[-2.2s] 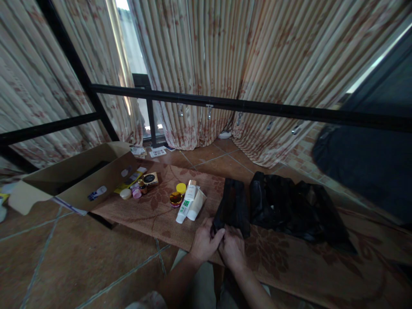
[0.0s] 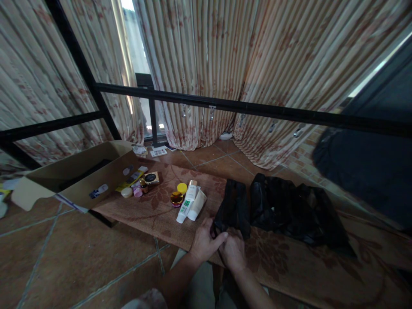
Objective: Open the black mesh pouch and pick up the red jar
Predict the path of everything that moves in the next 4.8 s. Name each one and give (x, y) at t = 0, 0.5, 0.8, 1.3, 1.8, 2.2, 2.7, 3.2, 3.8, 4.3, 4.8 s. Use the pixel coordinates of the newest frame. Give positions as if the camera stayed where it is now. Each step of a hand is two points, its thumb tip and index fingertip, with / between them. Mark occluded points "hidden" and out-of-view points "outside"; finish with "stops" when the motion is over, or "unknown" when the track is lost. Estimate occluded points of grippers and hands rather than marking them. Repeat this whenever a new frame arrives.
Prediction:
red jar with gold lid: (177, 199) (177, 199) (176, 200) (173, 199) (171, 201) (169, 201) (170, 201) stops
left hand: (225, 234)/(221, 223) (205, 226)/(203, 216) (178, 206)/(170, 196) (180, 201)/(173, 194) (164, 196)/(173, 198) (163, 197)/(174, 196) (163, 198)/(176, 197) (163, 196)/(176, 198) (178, 205)/(176, 200) (176, 206)/(174, 198) (166, 198)/(177, 197)
right hand: (222, 234)/(219, 234) (219, 231)/(223, 235) (218, 231)/(225, 235) (218, 231)/(224, 236) (218, 231)/(224, 238) (217, 232)/(226, 239) stops

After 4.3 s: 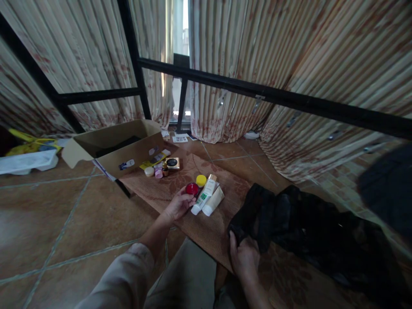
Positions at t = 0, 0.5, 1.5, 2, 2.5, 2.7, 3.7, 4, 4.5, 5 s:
left hand: (194, 197)/(193, 187) (185, 185)/(195, 187) (184, 187)/(191, 187) (184, 190)/(191, 188) (181, 184)/(191, 185) (181, 184)/(191, 186) (183, 185)/(192, 187) (185, 188)/(193, 188) stops

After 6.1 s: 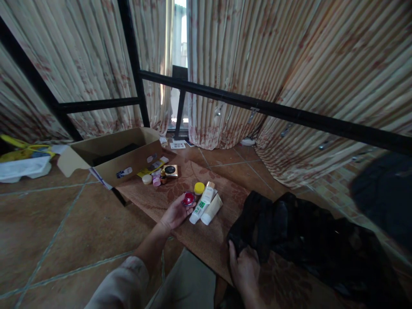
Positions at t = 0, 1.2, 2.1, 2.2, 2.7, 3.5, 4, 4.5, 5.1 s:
left hand: (186, 196)/(192, 195) (192, 205)/(190, 197) (191, 205)/(190, 197) (191, 205)/(190, 197) (191, 204)/(191, 196) (191, 203)/(191, 198) (188, 198)/(191, 196) (189, 199)/(190, 196) (191, 202)/(190, 197)

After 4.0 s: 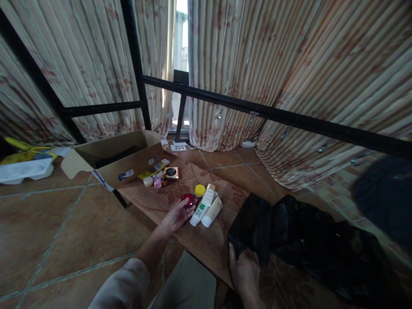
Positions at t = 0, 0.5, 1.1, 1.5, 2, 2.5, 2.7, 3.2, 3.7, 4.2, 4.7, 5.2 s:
left hand: (189, 200)/(191, 198) (190, 201)/(191, 198) (191, 204)/(191, 199) (191, 206)/(190, 198) (191, 208)/(190, 197) (192, 207)/(191, 197) (192, 207)/(191, 198) (190, 201)/(191, 198) (183, 195)/(193, 197) (184, 195)/(194, 197) (191, 201)/(186, 191) (188, 203)/(188, 193)

